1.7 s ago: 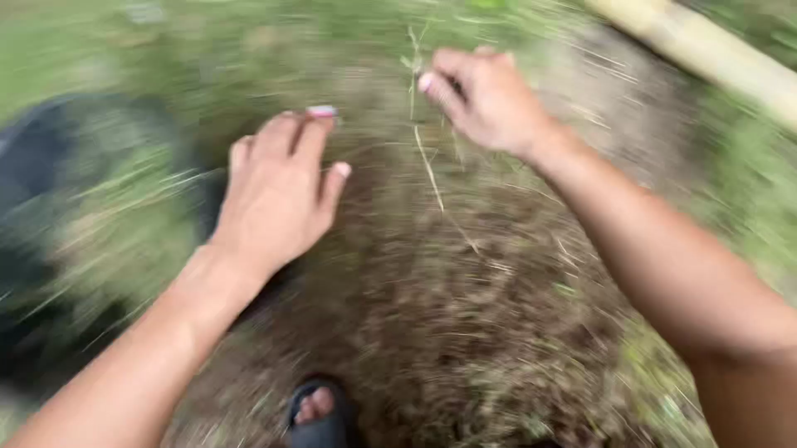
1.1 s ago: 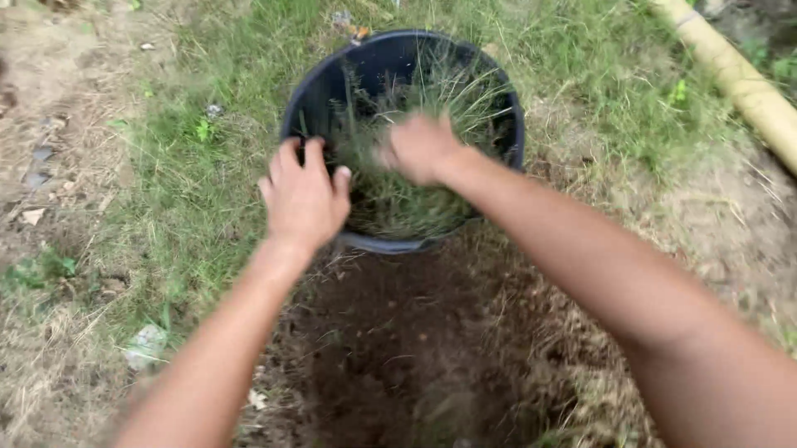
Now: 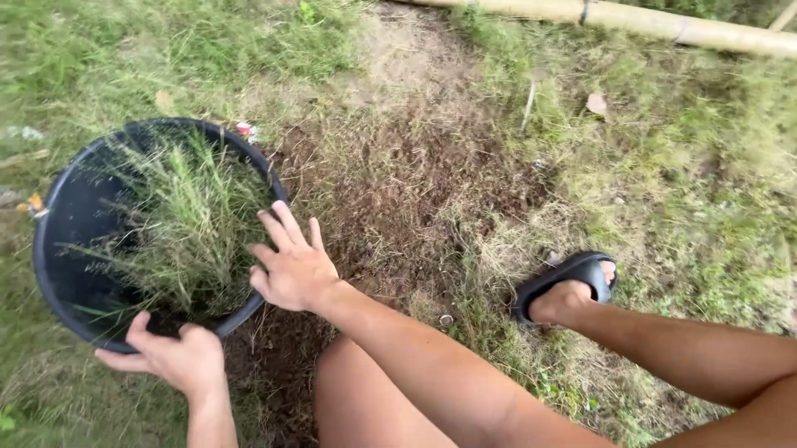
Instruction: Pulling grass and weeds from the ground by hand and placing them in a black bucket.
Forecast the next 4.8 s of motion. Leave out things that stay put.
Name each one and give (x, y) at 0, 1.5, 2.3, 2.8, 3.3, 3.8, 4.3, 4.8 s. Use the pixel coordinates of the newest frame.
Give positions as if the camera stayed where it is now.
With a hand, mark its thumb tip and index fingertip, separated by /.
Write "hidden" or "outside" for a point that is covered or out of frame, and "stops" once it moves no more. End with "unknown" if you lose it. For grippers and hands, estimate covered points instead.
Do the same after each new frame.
black bucket: (159, 234) (203, 214) (144, 300) outside outside stops
left hand: (186, 331)/(145, 315) (180, 312)/(128, 316) (94, 380)/(75, 360) outside outside (349, 350)/(334, 326) (326, 361)/(319, 342) (325, 371)/(317, 351)
right hand: (253, 276)/(253, 249) (279, 247)/(261, 209) (369, 209)/(368, 200) (354, 238)/(342, 228) (352, 247)/(341, 240) (374, 302)/(367, 301) (392, 309)/(344, 289) (411, 273)/(379, 268)

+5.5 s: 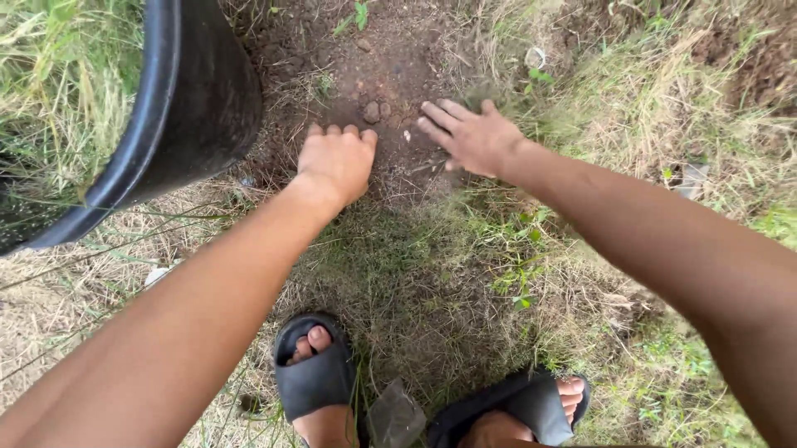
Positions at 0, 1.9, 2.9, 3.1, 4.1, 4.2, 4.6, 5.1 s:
handful of green grass: (504, 112) (124, 24) hidden hidden hidden hidden hidden hidden
left hand: (354, 168)/(360, 138) (372, 150)/(368, 127) (367, 142)/(355, 112) (341, 152)/(328, 127) (360, 162)/(359, 126) (363, 156)/(359, 121) (362, 159)/(360, 119) (356, 162)/(356, 122)
right hand: (446, 170)/(412, 122) (88, 37)/outside (437, 142)/(420, 106) (421, 143)/(392, 116) (425, 140)/(401, 115) (448, 105)/(427, 83) (472, 68)/(452, 40) (447, 79)/(474, 72)

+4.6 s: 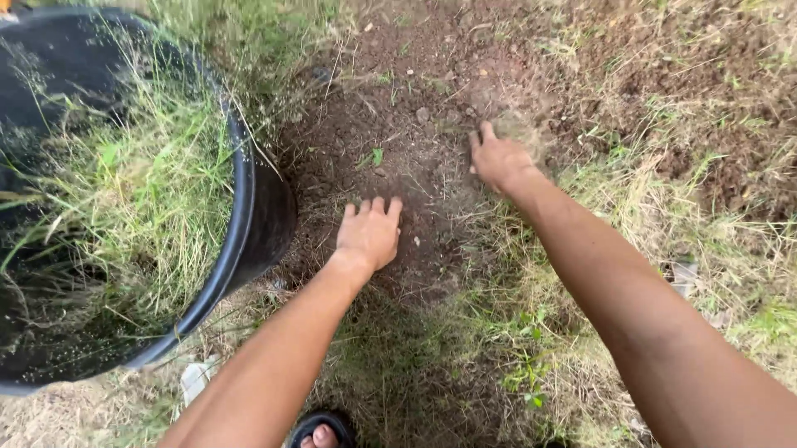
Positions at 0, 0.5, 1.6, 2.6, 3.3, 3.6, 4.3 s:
tuft of dry grass: (517, 131) (515, 132) outside hidden hidden hidden hidden
left hand: (393, 230)/(392, 195) (387, 233)/(389, 198) (335, 150)/(315, 94) (272, 156)/(261, 151) (395, 289)/(391, 260) (382, 239)/(373, 204) (300, 327)/(286, 306)
right hand: (490, 154)/(472, 131) (468, 163)/(491, 156) outside (421, 130)/(416, 117) (482, 237)/(467, 227) (450, 204)/(445, 188) (349, 280)/(342, 269)

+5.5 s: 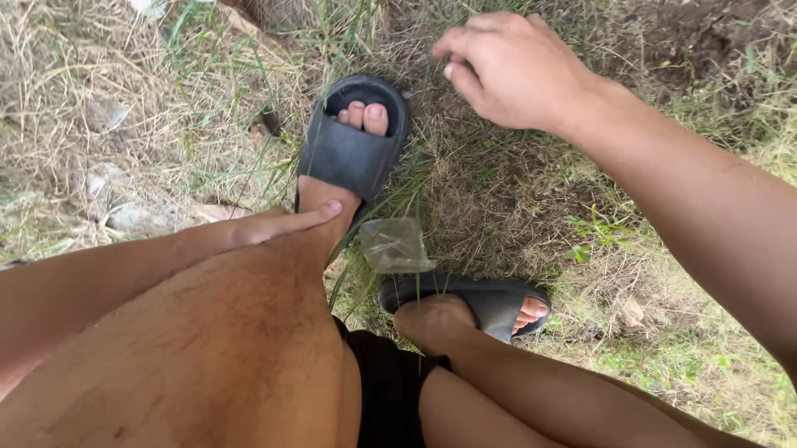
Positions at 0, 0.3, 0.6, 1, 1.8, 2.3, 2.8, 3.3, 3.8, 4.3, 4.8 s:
handful of mixed dry grass: hidden hidden hidden hidden hidden hidden (767, 147) outside (750, 142) (751, 134) (739, 127)
left hand: (334, 212)/(310, 237) (331, 227)/(299, 251) (333, 231)/(304, 249) (329, 206)/(353, 235) outside outside outside outside (711, 35)/outside (697, 26)/outside (685, 28)/outside
right hand: (452, 69)/(443, 51) (469, 62)/(460, 42) (489, 69)/(480, 52) (520, 82)/(513, 68) (651, 106)/(647, 87) (696, 134)/(695, 106) (741, 123)/(788, 69) (786, 166)/(772, 177) (688, 115)/(772, 50) (731, 124)/(721, 127) (708, 104)/(752, 48)

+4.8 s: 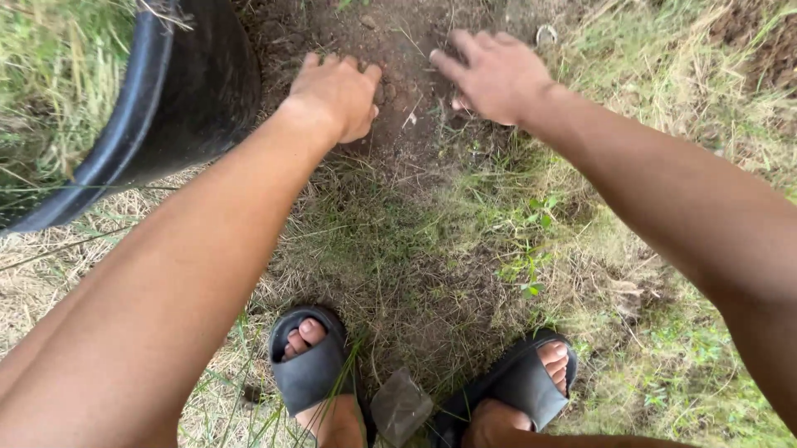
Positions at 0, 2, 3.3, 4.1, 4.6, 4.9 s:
handful of mixed dry grass: (498, 93) outside hidden hidden hidden hidden
grass clump with soily roots: hidden hidden (554, 121) (540, 144) (547, 120) (564, 116)
left hand: (372, 110)/(372, 69) (382, 97)/(376, 75) (380, 148)/(377, 115) (380, 155)/(375, 124) (370, 156)/(376, 123) (364, 163)/(371, 131)
right hand: (460, 104)/(445, 51) outside (507, 110)/(509, 72) (542, 181)/(541, 178) (465, 168)/(459, 101) (493, 162)/(531, 94)

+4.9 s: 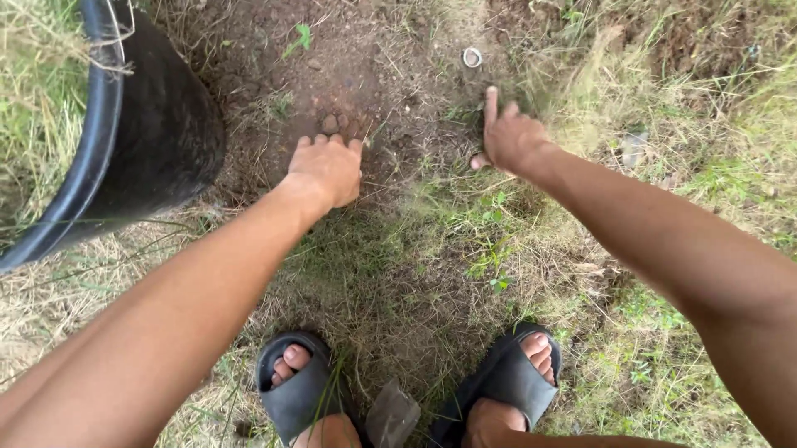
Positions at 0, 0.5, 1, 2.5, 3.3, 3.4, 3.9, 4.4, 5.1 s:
grass clump with soily roots: (526, 106) (514, 113) (504, 119) (663, 112) outside outside outside (172, 278) hidden
left hand: (346, 178)/(349, 147) (341, 182)/(347, 156) (345, 194)/(349, 160) unknown
right hand: (469, 159)/(493, 91) (505, 127)/(518, 136) (504, 136)/(509, 127) (622, 157)/(625, 145) (659, 5)/(652, 13) outside (96, 24)/outside (189, 267)/(131, 234) (584, 155)/(558, 127)

